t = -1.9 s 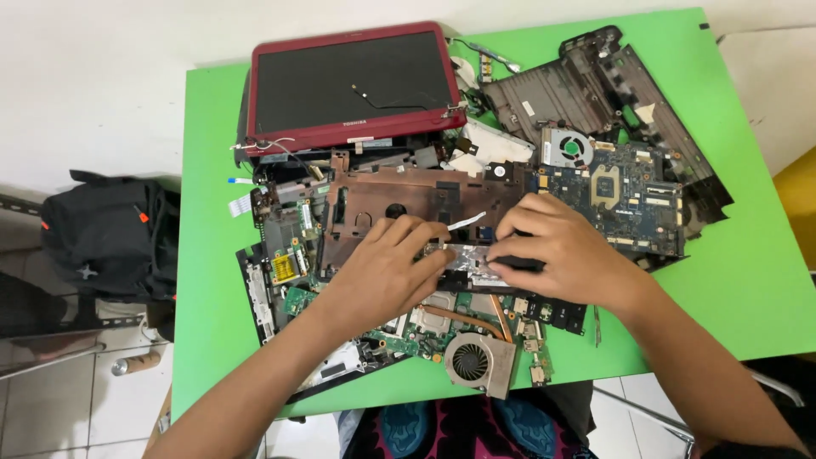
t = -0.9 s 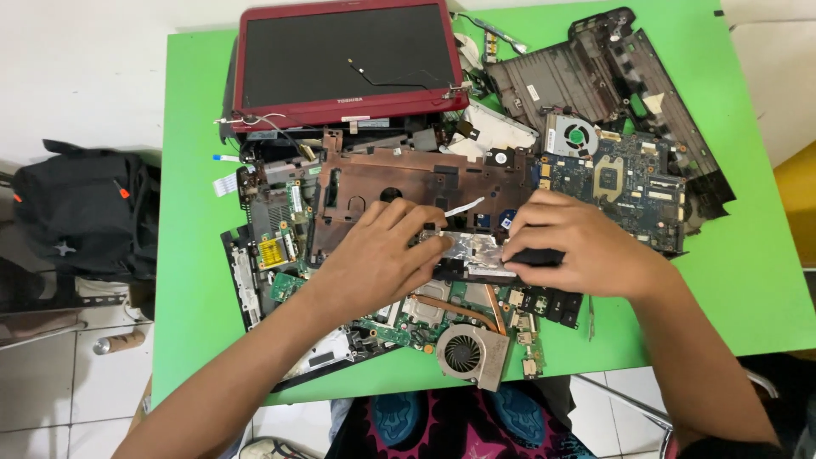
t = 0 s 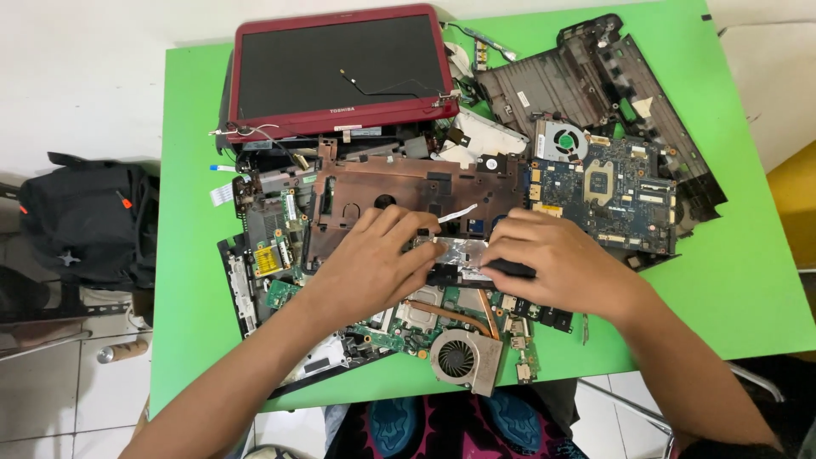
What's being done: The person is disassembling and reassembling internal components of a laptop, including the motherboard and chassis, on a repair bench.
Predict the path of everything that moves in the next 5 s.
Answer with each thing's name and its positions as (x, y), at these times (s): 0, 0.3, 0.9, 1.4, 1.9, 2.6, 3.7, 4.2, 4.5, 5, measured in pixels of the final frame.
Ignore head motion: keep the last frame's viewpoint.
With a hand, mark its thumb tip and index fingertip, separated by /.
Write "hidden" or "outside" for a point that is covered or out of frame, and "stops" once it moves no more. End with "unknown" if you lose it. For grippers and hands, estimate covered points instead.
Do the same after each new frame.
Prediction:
black-handled hand tool: (510, 268) (491, 255) (540, 253) (535, 264) (543, 278) (553, 245) (550, 218) (543, 223) (544, 229) (553, 235)
right hand: (485, 267)/(487, 263) (471, 249)/(474, 245) (516, 260)/(507, 252) (517, 270)/(508, 260) (523, 290)/(512, 278) (528, 252)/(526, 238) (532, 214)/(517, 198) (526, 218)/(523, 208) (525, 227)/(524, 219) (533, 238)/(526, 229)

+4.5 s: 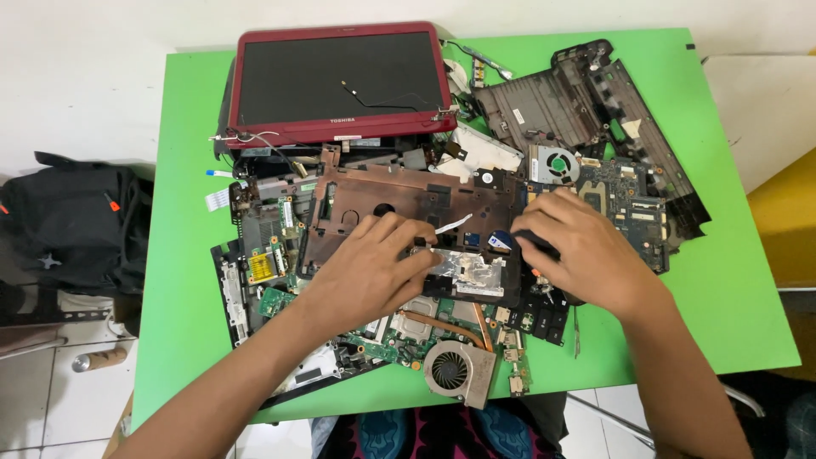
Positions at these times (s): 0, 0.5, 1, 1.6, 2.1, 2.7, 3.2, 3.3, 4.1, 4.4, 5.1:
black-handled hand tool: (537, 244) (545, 249) (556, 235) (550, 239) (542, 251) (514, 240) (512, 220) (509, 219) (543, 231) (547, 245) (546, 228)
left hand: (428, 269)/(425, 267) (426, 267)/(423, 265) (424, 266)/(423, 266) (424, 271)/(429, 261) (424, 277)/(434, 261) (425, 267)/(438, 247) (426, 271)/(432, 249) (428, 271)/(434, 249) stops
right hand: (519, 241)/(517, 233) (526, 252)/(519, 243) (533, 230)/(517, 222) (529, 239)/(514, 226) (518, 254)/(511, 241) (496, 239)/(492, 231) (492, 222)/(487, 215) (491, 216)/(489, 208) (522, 230)/(521, 224) (526, 248)/(519, 242) (522, 225)/(517, 221)

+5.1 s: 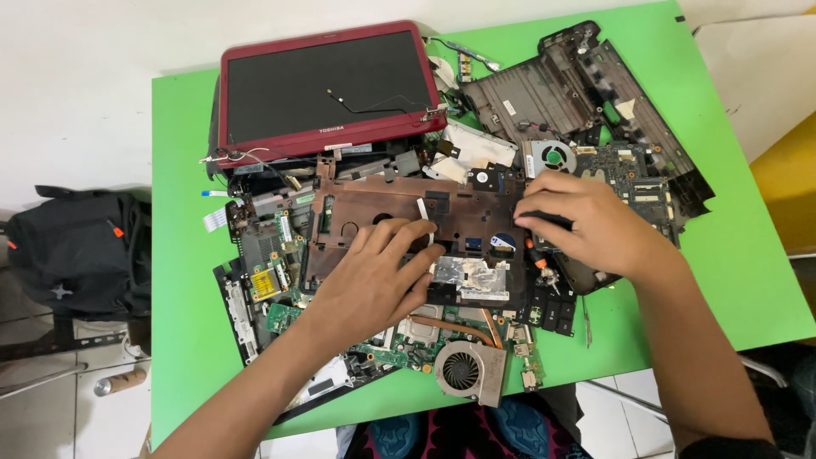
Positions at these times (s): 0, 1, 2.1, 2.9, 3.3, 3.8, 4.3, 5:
black-handled hand tool: (547, 219) (551, 196) (548, 207) (535, 224) (530, 224) (498, 234) (477, 224) (490, 257)
right hand: (523, 219)/(517, 214) (527, 192)/(521, 186) (527, 206)/(517, 198) (517, 217)/(508, 211) (515, 222)/(510, 212) (480, 227)/(471, 221) (466, 214)/(460, 209) (472, 255)/(462, 251)

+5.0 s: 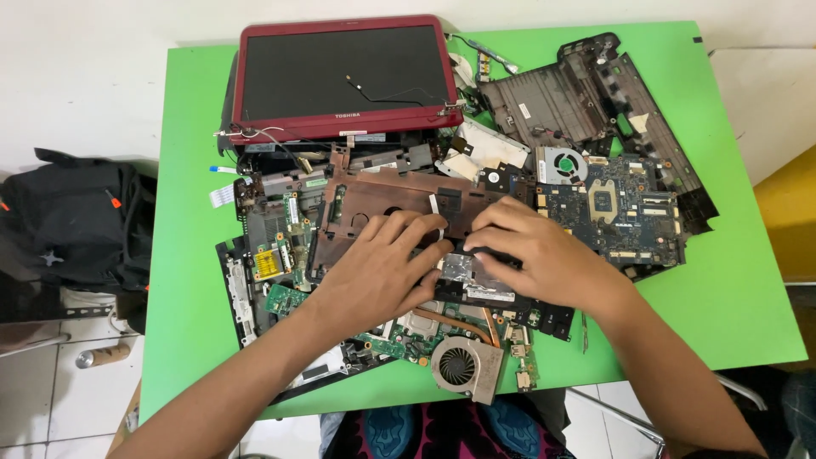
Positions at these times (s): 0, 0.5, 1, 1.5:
copper-coated laptop chassis panel: (422, 240) (424, 239) (424, 240) (430, 260)
black-handled hand tool: (496, 256) (522, 210) (521, 207) (507, 201)
left hand: (437, 272)/(443, 252) (437, 271)/(445, 251) (436, 271)/(446, 252) (447, 294)/(453, 264)
right hand: (478, 253)/(468, 248) (505, 203)/(496, 196) (506, 205)/(499, 195) (491, 206)/(483, 202)

